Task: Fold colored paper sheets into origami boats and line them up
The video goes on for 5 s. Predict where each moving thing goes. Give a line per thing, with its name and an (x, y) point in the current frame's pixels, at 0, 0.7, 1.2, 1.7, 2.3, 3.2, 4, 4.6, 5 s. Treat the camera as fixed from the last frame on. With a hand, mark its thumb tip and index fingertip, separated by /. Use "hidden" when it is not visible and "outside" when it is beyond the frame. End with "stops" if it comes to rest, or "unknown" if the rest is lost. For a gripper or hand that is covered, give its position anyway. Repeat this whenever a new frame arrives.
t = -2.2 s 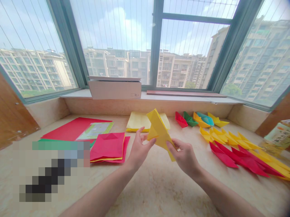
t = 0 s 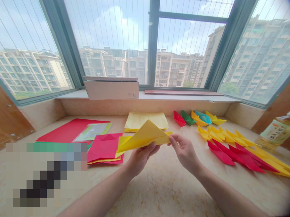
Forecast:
folded yellow origami paper: (146, 136) (143, 133) (149, 128) (153, 125) (153, 127) (166, 133) (158, 125) stops
left hand: (155, 143)/(157, 136) (151, 138)/(152, 133) (151, 138)/(152, 132) (137, 129)/(133, 124) (131, 126)/(128, 122) (147, 140)/(149, 137) (137, 128)/(139, 128) (135, 129)/(134, 128) (135, 128)/(134, 132)
right hand: (169, 138)/(167, 138) (168, 141)/(165, 145) (169, 137)/(170, 148) (171, 134)/(172, 146) (173, 137)/(172, 146) (179, 131)/(177, 139) (177, 133)/(175, 139) stops

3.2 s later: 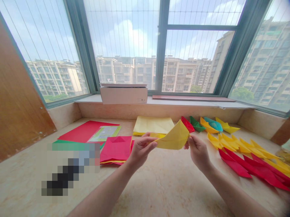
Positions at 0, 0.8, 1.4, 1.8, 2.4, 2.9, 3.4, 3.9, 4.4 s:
folded yellow origami paper: (175, 137) (167, 129) (169, 129) (166, 130) (164, 130) (165, 134) (165, 133) (163, 138) (166, 134)
left hand: (157, 143)/(158, 141) (147, 131)/(148, 131) (146, 132)/(145, 131) (145, 130)/(144, 135) (146, 132)/(147, 129) (150, 139)/(154, 134) (153, 138)/(155, 136) (169, 147)/(170, 141) (162, 142)/(163, 137)
right hand: (188, 136)/(186, 144) (186, 138)/(183, 144) (187, 138)/(184, 144) (187, 138)/(183, 143) (181, 137)/(182, 148) (184, 135)/(178, 136) (181, 141)/(177, 133) (171, 150)/(166, 143) (172, 148)/(167, 140)

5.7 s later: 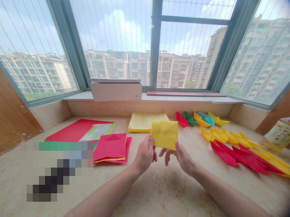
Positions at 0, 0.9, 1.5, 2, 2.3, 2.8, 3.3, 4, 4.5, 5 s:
folded yellow origami paper: (164, 134) (165, 143) (166, 148) (158, 133) (161, 135) (158, 151) (159, 151) (159, 149) (162, 152) (158, 150)
left hand: (154, 137)/(156, 143) (160, 142)/(160, 146) (161, 147)/(159, 152) (153, 136)/(157, 142) (158, 139)/(166, 142) (153, 148)/(156, 147) (152, 150)/(156, 144) (152, 143)/(154, 145) (158, 147)/(159, 146) (157, 153)/(164, 151)
right hand: (176, 141)/(162, 154) (172, 138)/(163, 141) (176, 134)/(165, 141) (166, 147)/(164, 134) (166, 148)/(160, 141) (164, 163)/(158, 160) (166, 146)/(164, 150) (165, 143)/(164, 147) (168, 143)/(164, 144) (165, 151)/(158, 150)

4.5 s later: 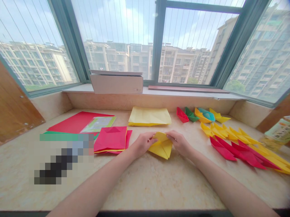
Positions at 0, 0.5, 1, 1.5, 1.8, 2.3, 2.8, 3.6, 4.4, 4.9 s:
left hand: (157, 140)/(159, 139) (156, 146)/(163, 144) (157, 158)/(163, 152) (158, 157)/(162, 149) (158, 157)/(159, 147) (154, 154)/(155, 146) (156, 154)/(158, 147) (156, 156)/(160, 149) (156, 155)/(158, 145) (156, 153)/(158, 146)
right hand: (167, 136)/(163, 137) (164, 144)/(157, 143) (161, 152)/(157, 150) (161, 152)/(157, 149) (161, 151)/(156, 145) (162, 153)/(155, 144) (163, 150)/(160, 145) (164, 152)/(160, 145) (164, 148)/(164, 147) (164, 148)/(163, 147)

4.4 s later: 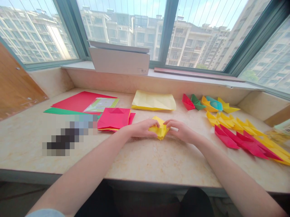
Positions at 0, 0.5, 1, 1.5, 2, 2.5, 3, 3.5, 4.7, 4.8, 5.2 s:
folded yellow origami paper: (160, 128) (160, 128) (161, 129) (161, 129) (159, 129) (161, 133) (160, 131) (160, 131) (165, 120) (165, 120) (164, 127)
left hand: (157, 137)/(160, 128) (158, 135)/(160, 129) (159, 125)/(161, 128) (160, 132)/(162, 135) (160, 139)/(162, 132) (159, 124)/(158, 128) (156, 124)/(158, 117) (158, 128)/(158, 119) (161, 120)/(162, 115) (160, 120)/(161, 118) (167, 123)/(163, 128)
right hand: (167, 131)/(166, 131) (166, 132)/(165, 130) (166, 131)/(163, 124) (167, 130)/(161, 121) (166, 135)/(160, 134) (165, 125)/(161, 127) (165, 125)/(165, 127) (165, 128)/(162, 125) (173, 118)/(171, 109) (173, 118)/(170, 108) (170, 122)/(168, 117)

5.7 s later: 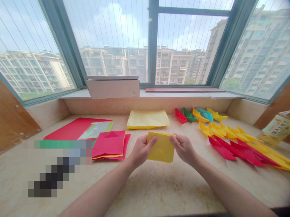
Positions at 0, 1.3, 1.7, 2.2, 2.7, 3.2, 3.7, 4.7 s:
folded yellow origami paper: (161, 147) (159, 132) (159, 131) (155, 135) (158, 136) (161, 130) (157, 138) (163, 140)
left hand: (158, 138)/(159, 142) (157, 141)/(148, 122) (154, 134)/(155, 128) (154, 134)/(153, 126) (159, 139)/(159, 134) (156, 136)/(154, 135) (160, 142)/(160, 134) (164, 154)/(167, 137)
right hand: (171, 137)/(168, 146) (168, 138)/(167, 125) (169, 134)/(169, 125) (169, 142)/(161, 138) (166, 143)/(161, 133) (168, 137)/(165, 138) (160, 147)/(158, 137) (170, 139)/(164, 134)

